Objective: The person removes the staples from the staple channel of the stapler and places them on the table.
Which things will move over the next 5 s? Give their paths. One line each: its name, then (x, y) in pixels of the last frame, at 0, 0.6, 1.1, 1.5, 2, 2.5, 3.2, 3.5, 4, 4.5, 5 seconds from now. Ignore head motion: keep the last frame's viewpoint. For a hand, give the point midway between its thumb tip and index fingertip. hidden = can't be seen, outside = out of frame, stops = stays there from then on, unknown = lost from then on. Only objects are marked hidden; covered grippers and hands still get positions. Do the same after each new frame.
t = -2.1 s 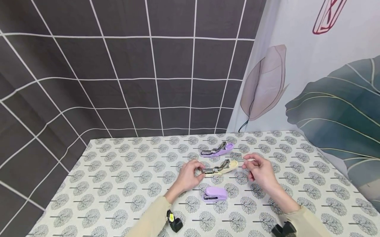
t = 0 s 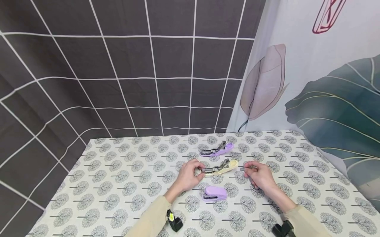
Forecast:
left hand: (208, 173) (208, 173) (208, 173) (205, 173) (204, 196) (209, 199) stops
right hand: (248, 169) (248, 171) (250, 169) (242, 178) (214, 191) (210, 192) (219, 190) (224, 190) (230, 190) (234, 191) (240, 194)

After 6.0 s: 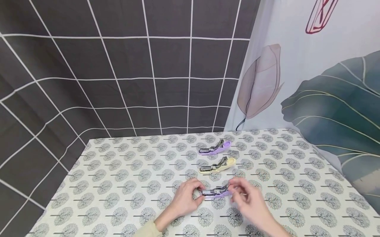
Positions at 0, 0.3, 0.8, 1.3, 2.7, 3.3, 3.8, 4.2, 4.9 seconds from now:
purple mini stapler: (219, 192) (215, 192) (228, 186) (228, 186) (229, 185) (229, 185) (229, 185) (230, 185) (210, 194)
silver staple strip: hidden hidden hidden hidden hidden (206, 191) (207, 189) (210, 189) (215, 188)
right hand: (231, 188) (216, 195) (212, 197) (212, 197) (211, 195) (210, 193) (210, 193) (211, 191) (215, 189)

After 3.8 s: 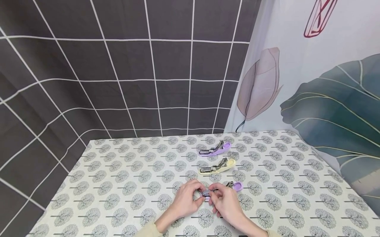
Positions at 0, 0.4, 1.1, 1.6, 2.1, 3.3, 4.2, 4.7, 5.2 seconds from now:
purple mini stapler: (229, 186) (230, 186) (210, 195) (212, 194) (216, 194) (221, 192) stops
silver staple strip: (207, 190) (210, 190) (215, 189) (220, 186) (222, 185) (237, 182) (248, 185) stops
right hand: (211, 193) (212, 192) (215, 190) (221, 187) (227, 187) (244, 182) (255, 185) (255, 188) (255, 190)

